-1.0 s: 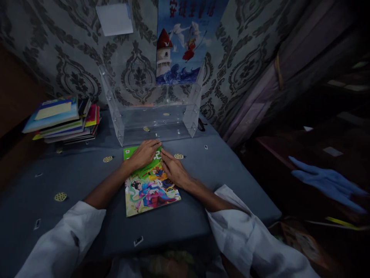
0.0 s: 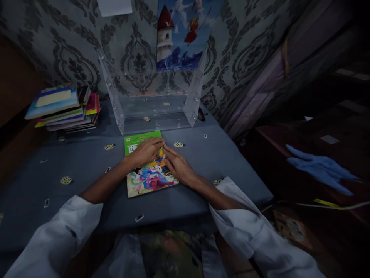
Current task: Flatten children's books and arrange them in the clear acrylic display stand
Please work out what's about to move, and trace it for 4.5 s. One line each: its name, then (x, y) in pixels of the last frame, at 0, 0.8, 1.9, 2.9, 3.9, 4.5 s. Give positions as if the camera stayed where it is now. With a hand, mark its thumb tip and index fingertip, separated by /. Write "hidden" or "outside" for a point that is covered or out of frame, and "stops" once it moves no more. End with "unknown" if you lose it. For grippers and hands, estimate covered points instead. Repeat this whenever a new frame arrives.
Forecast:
left hand: (158, 149)/(166, 144) (164, 162)/(171, 157) (160, 159)/(167, 155) (162, 183)/(171, 175) (154, 200)/(160, 182) (126, 211)/(132, 189)
right hand: (164, 160)/(158, 149) (169, 180)/(163, 162) (163, 182)/(159, 162) (174, 200)/(165, 182) (166, 190)/(152, 182) (139, 192)/(127, 191)

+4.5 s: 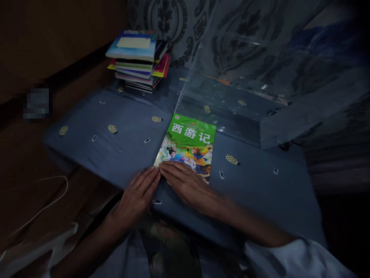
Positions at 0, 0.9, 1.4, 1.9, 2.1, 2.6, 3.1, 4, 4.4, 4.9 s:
left hand: (149, 188)/(164, 173) (152, 165)/(169, 156) (162, 144)/(173, 139) (169, 126)/(178, 124) (168, 126)/(178, 124) (174, 126)/(177, 124) (173, 125)/(176, 123) (175, 131)/(183, 122) (182, 133)/(190, 123) (195, 140)/(205, 130)
right hand: (168, 180)/(157, 170) (168, 154)/(155, 145) (171, 134)/(161, 129) (176, 120)/(167, 116) (179, 121)/(170, 115) (193, 127)/(185, 120) (203, 130)/(195, 124) (208, 139)/(203, 129) (210, 141)/(206, 129) (212, 141)/(207, 128)

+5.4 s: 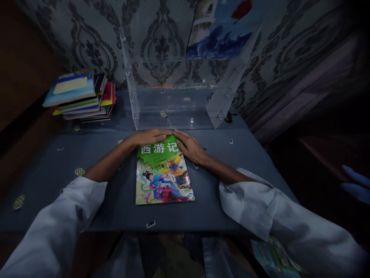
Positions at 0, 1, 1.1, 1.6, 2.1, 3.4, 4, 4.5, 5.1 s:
green illustrated children's book (Journey to the West): (162, 167) (162, 167) (162, 167) (160, 185) (160, 199) (155, 170) stops
left hand: (167, 138)/(174, 135) (174, 188)/(182, 165) (174, 202)/(183, 174) (167, 242)/(184, 211) (159, 255)/(182, 242) (145, 139)/(148, 136) (138, 156)/(139, 145) (142, 150)/(141, 140) (154, 146)/(155, 137)
right hand: (176, 141)/(169, 132) (184, 177)/(175, 161) (185, 187)/(177, 169) (190, 227)/(182, 207) (193, 201)/(179, 189) (180, 173)/(186, 178) (164, 153)/(163, 141) stops

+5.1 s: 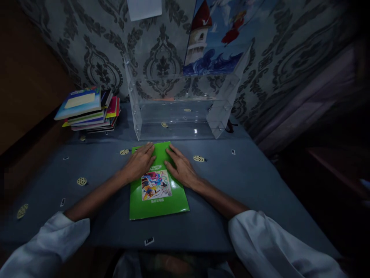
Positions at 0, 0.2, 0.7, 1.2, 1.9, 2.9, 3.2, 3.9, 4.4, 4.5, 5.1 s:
left hand: (154, 157)/(156, 147) (160, 156)/(162, 147) (168, 152)/(173, 144) (168, 156)/(174, 148) (172, 170)/(179, 162) (177, 213)/(184, 183) (171, 203)/(178, 176) (171, 216)/(182, 198) (153, 222)/(165, 205) (142, 224)/(154, 207) (125, 226)/(134, 209)
right hand: (165, 162)/(163, 149) (165, 162)/(163, 150) (173, 157)/(166, 147) (175, 160)/(166, 152) (180, 175)/(169, 165) (180, 205)/(173, 187) (174, 197)/(168, 181) (185, 222)/(175, 206) (179, 218)/(167, 208) (171, 220)/(160, 210) (124, 208)/(116, 201)

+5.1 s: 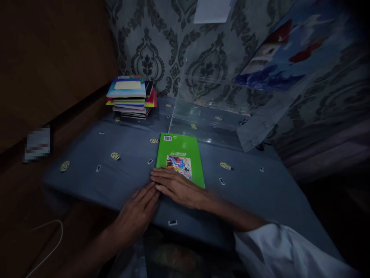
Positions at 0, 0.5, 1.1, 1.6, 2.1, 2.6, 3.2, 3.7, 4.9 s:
green illustrated children's book (Journey to the West): (179, 160) (179, 160) (179, 160) (179, 160) (179, 160) (179, 160) (179, 160) (180, 163) (189, 162)
left hand: (152, 204)/(162, 192) (156, 196)/(163, 188) (167, 172)/(168, 158) (172, 148)/(171, 137) (173, 149)/(174, 138) (189, 173)/(193, 158) (175, 166)/(176, 154) (164, 149)/(160, 141) (182, 156)/(170, 138)
right hand: (156, 188)/(147, 180) (158, 144)/(153, 140) (173, 148)/(169, 139) (188, 145)/(183, 139) (191, 147)/(188, 140) (192, 151)/(188, 141) (188, 174)/(189, 157) (185, 178)/(190, 159) (196, 171)/(205, 150)

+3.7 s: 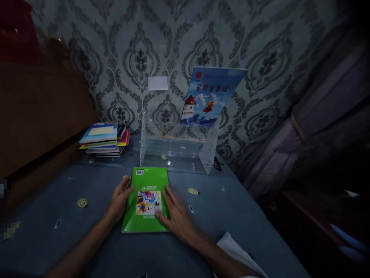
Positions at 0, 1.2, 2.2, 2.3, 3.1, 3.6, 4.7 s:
green illustrated children's book (Journey to the West): (149, 197) (154, 194) (171, 177) (170, 176) (170, 185) (173, 192) (181, 186)
left hand: (133, 184)/(131, 176) (145, 189)/(138, 173) (156, 176)/(153, 165) (155, 177)/(153, 169) (153, 186)/(153, 175) (156, 183)/(152, 180) (158, 189)/(159, 182)
right hand: (156, 213)/(161, 190) (163, 202)/(171, 179) (188, 186)/(185, 181) (188, 187)/(185, 184) (191, 186)/(186, 175) (193, 181)/(188, 179) (206, 186)/(197, 179)

